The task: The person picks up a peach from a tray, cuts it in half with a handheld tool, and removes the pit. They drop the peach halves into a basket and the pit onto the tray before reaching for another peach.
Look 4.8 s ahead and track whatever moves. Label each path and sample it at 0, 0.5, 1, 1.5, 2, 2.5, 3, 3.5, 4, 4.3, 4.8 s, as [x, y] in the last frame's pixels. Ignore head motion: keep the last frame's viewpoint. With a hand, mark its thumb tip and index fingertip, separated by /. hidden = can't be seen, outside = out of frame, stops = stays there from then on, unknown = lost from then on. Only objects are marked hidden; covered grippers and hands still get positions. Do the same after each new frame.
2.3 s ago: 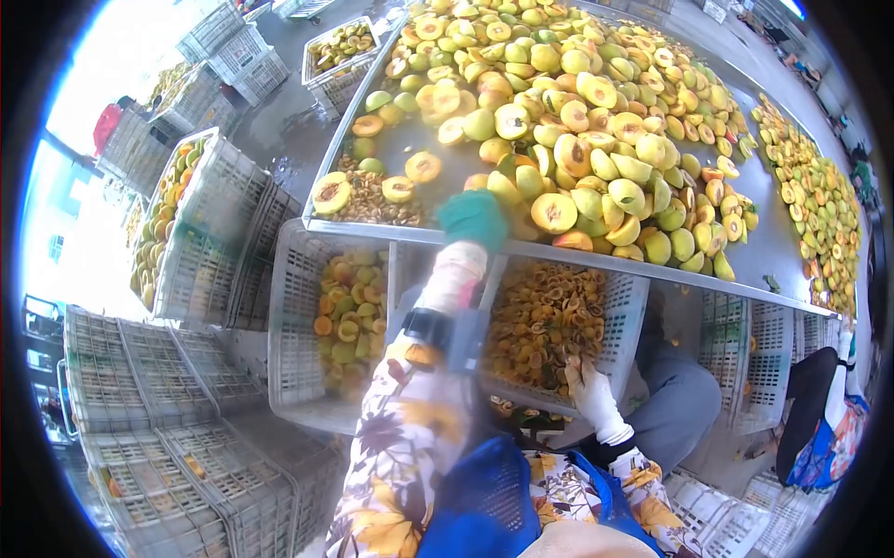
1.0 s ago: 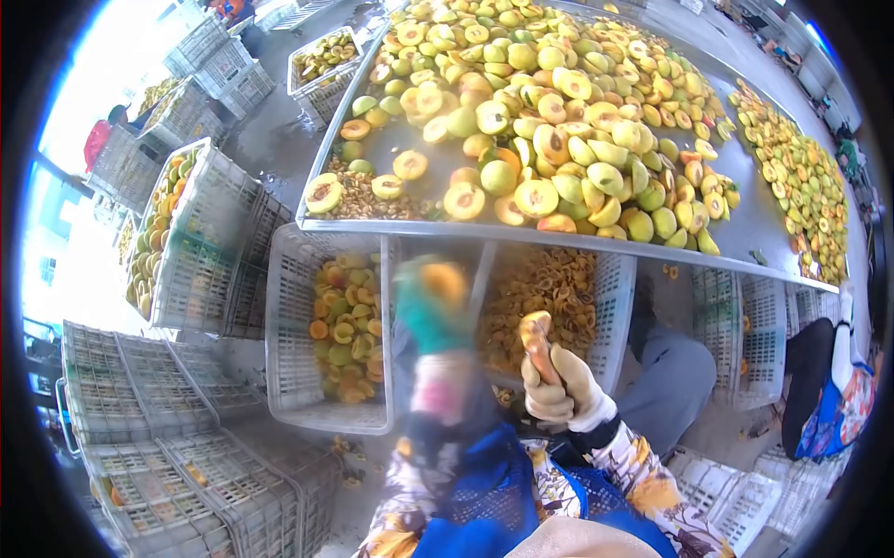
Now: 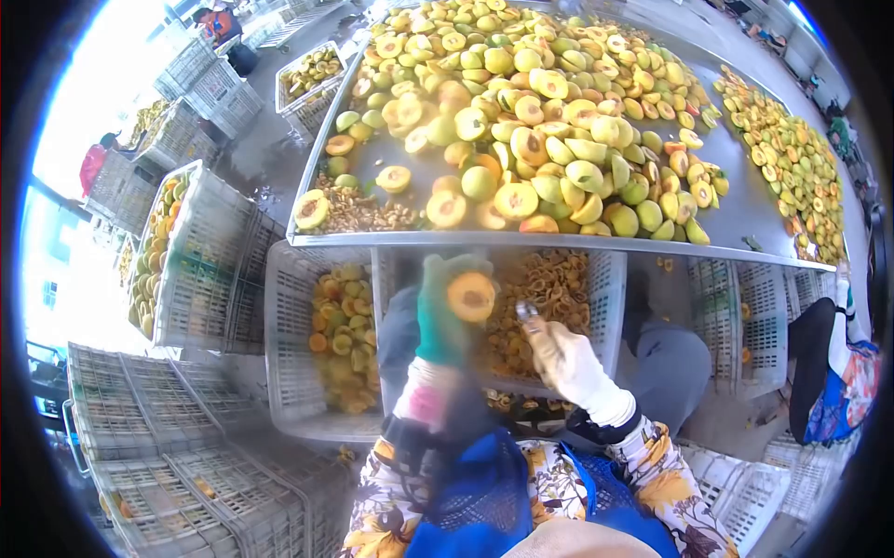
pitting knife with orange handle: [534, 324] [507, 328] [507, 329] [534, 344] [566, 352] [513, 309] [508, 324] [520, 340] [517, 331] [534, 320] [555, 309]
yellow peach half: [471, 296] [493, 307] [497, 304] [414, 276] hidden hidden hidden hidden hidden hidden hidden
yellow peach half: [394, 179] [394, 179] [394, 179] [394, 179] [404, 173] [478, 283] [503, 301] [516, 301] [511, 299] hidden hidden
left hand: [426, 260]/[472, 263] [467, 277]/[496, 284] [486, 290]/[502, 286] [382, 255]/[405, 251] [413, 181]/[397, 167] [437, 245]/[474, 248] [492, 277]/[501, 275] [498, 286]/[508, 279] [495, 279]/[513, 279] [358, 264]/[361, 259] [343, 339]/[339, 335]
right hand: [534, 338]/[535, 338] [511, 347]/[522, 349] [504, 332]/[511, 359] [534, 356]/[532, 357] [563, 349]/[569, 354] [512, 326]/[520, 317] [504, 334]/[511, 336] [525, 324]/[522, 359] [528, 316]/[509, 350] [535, 330]/[547, 332] [556, 313]/[556, 331]

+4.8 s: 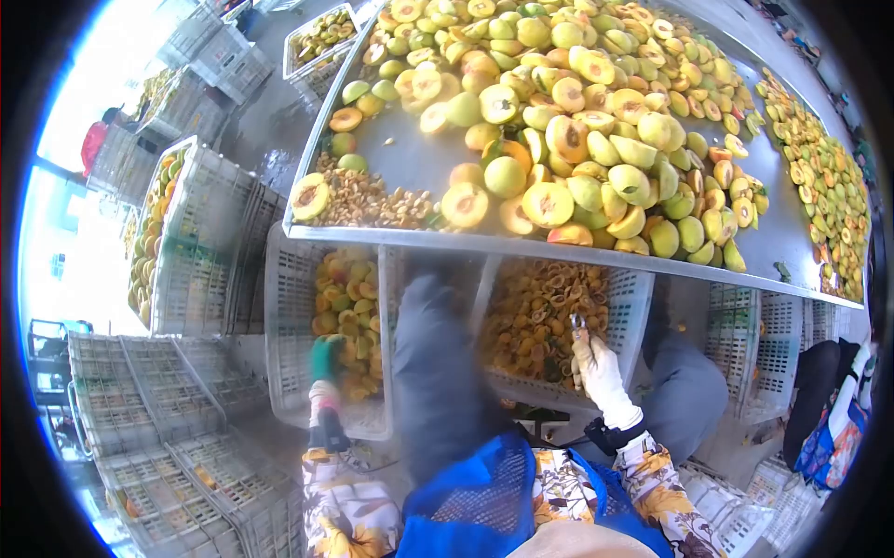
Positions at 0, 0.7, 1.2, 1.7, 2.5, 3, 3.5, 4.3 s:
pitting knife with orange handle: [578, 331] [559, 353] [586, 349] [544, 363] [558, 399] [581, 364] [591, 371] [541, 366]
yellow peach half: [465, 205] [465, 205] [470, 257] [528, 329] [558, 348] hidden hidden hidden
orange-yellow peach half: [468, 177] [468, 177] [468, 177] [468, 177] [468, 177] [468, 177] [440, 185] [536, 331]
left hand: [344, 335]/[341, 330] [372, 256]/[369, 244] [453, 239]/[473, 228] [495, 313]/[516, 295] [564, 331]/[571, 325] [375, 305]/[360, 288] [454, 182]/[449, 180] [528, 316]/[537, 310]
right hand: [578, 337]/[576, 352] [560, 366]/[564, 375] [585, 366]/[589, 367] [536, 381]/[553, 381] [568, 379]/[550, 416] [575, 371]/[579, 368] [588, 373]/[590, 375] [537, 379]/[541, 393]

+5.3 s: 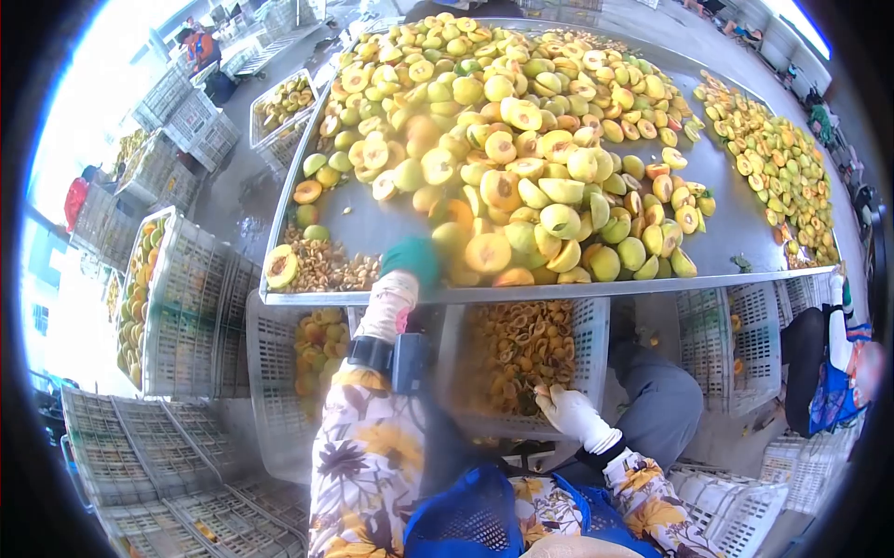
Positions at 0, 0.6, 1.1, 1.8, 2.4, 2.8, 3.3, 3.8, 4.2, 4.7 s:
pitting knife with orange handle: [542, 392] [544, 387] [547, 400] [529, 415] [530, 418] [537, 444] [560, 394] [550, 400] [558, 387] [525, 397]
large yellow peach half: [487, 252] [492, 263] [497, 273] [527, 392] [531, 398] [537, 400] hidden hidden hidden hidden
yellow peach half: [464, 272] [464, 272] [464, 272] [464, 272] [464, 272] [464, 272] [464, 272] [468, 267] [501, 356] [518, 378]
left hand: [437, 257]/[431, 260] [512, 262]/[486, 234] [507, 285]/[489, 243] [501, 373]/[520, 361] [522, 382]/[524, 367] [527, 381]/[538, 377] [375, 343]/[362, 339] [475, 254]/[458, 245] [467, 316]/[509, 324] [506, 342]/[515, 358]
right hand: [539, 399]/[547, 396] [544, 396]/[553, 395] [548, 411]/[549, 402] [535, 431]/[545, 427] [528, 435]/[532, 429] [544, 430]/[535, 461] [557, 399]/[567, 399] [551, 408]/[555, 407] [565, 410]/[568, 404] [528, 418]/[533, 407]

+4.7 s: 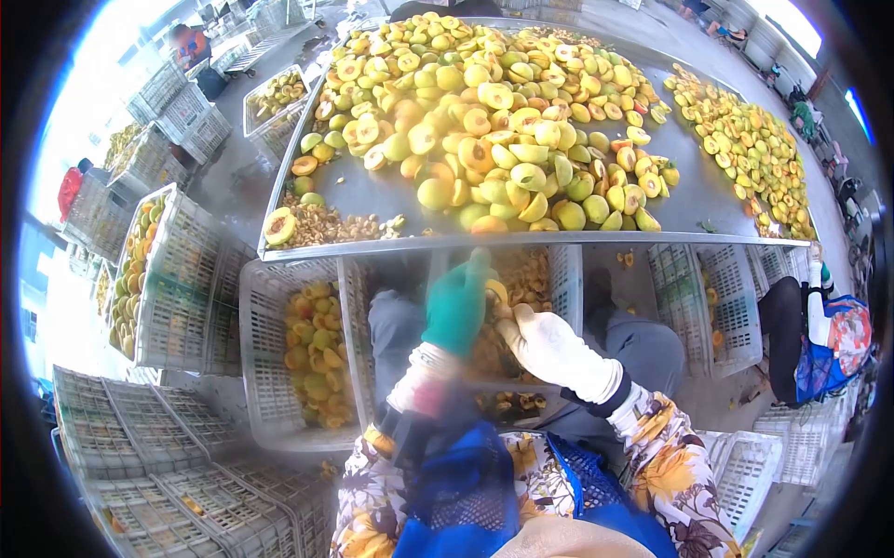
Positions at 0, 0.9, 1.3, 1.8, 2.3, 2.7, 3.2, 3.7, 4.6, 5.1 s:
pitting knife with orange handle: [501, 311] [518, 325] [528, 337] [535, 307] [482, 311] [479, 322] [494, 328] [512, 318] [536, 320] [493, 297]
yellow peach half: [494, 293] [446, 282] hidden hidden hidden hidden hidden hidden hidden hidden
green-yellow peach half: [436, 194] [436, 194] [436, 194] [431, 249] [468, 294] [475, 303] [492, 300] [341, 321] hidden hidden
orange-yellow peach half: hidden hidden hidden [433, 178] [433, 178] [433, 178] [433, 178] [433, 178] [405, 200] [482, 280]
left hand: [481, 256]/[491, 279] [419, 259]/[434, 252] [434, 209]/[413, 183] [408, 232]/[434, 225] [445, 279]/[460, 273] [464, 282]/[478, 285] [484, 277]/[495, 277] [345, 300]/[343, 298] [396, 196]/[411, 192] [456, 254]/[471, 252]
right hand: [506, 331]/[510, 321] [531, 316]/[506, 343] [530, 342]/[538, 343] [537, 322]/[538, 331] [485, 325]/[495, 328] [480, 324]/[487, 349] [502, 312]/[489, 346] [517, 319]/[520, 322] [537, 327]/[534, 334] [496, 310]/[509, 304]

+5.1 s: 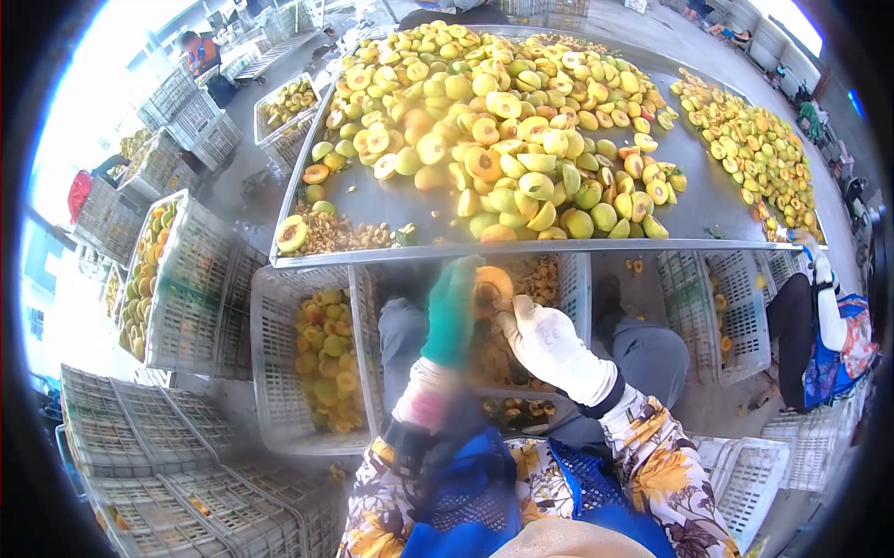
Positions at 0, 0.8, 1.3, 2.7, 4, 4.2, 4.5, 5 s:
pitting knife with orange handle: [501, 306] [515, 332] [547, 365] [499, 300] [490, 345] [508, 332] [544, 363] [538, 342]
orange-yellow peach half: [490, 289] [516, 305] hidden hidden hidden hidden hidden hidden
yellow peach half: [468, 202] [468, 202] [468, 202] [476, 293] [488, 315] [425, 309] hidden hidden
left hand: [465, 263]/[480, 261] [505, 285]/[514, 276] [383, 276]/[368, 265] [457, 278]/[475, 271] [475, 290]/[491, 293] [396, 290]/[416, 286] [362, 297]/[354, 282] [449, 155]/[439, 152]
right hand: [504, 318]/[517, 312] [520, 311]/[515, 347] [545, 366]/[547, 365] [498, 315]/[504, 323] [499, 326]/[485, 360] [508, 336]/[494, 350] [539, 360]/[542, 361] [534, 343]/[540, 346]

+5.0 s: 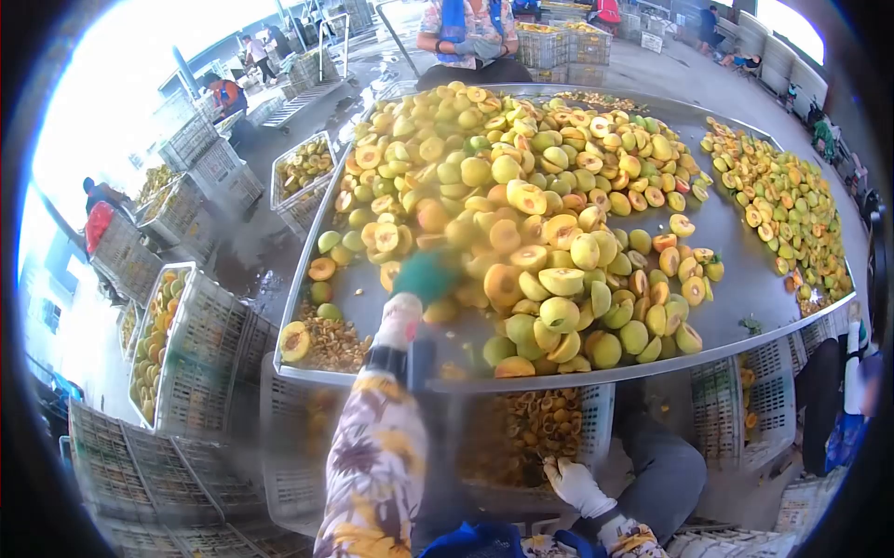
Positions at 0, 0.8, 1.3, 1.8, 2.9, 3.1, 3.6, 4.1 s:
pitting knife with orange handle: [550, 465] [556, 453] [501, 487] [491, 494] [445, 526] [467, 527] hidden hidden
yellow peach half: hidden [445, 408] [474, 464] [475, 471] [445, 477] [469, 485] hidden hidden
left hand: [461, 271]/[451, 262] [419, 388]/[448, 372] [441, 453]/[470, 434] [462, 466]/[463, 448] [439, 466]/[446, 455] [462, 473]/[475, 462] [299, 475]/[300, 459] [433, 370]/[416, 336]
right hand: [546, 468]/[553, 467] [556, 466]/[556, 472] [499, 503]/[508, 506] [487, 502]/[496, 502] [442, 520]/[449, 539] [473, 509]/[460, 540] [544, 491]/[559, 490] [533, 468]/[543, 461]

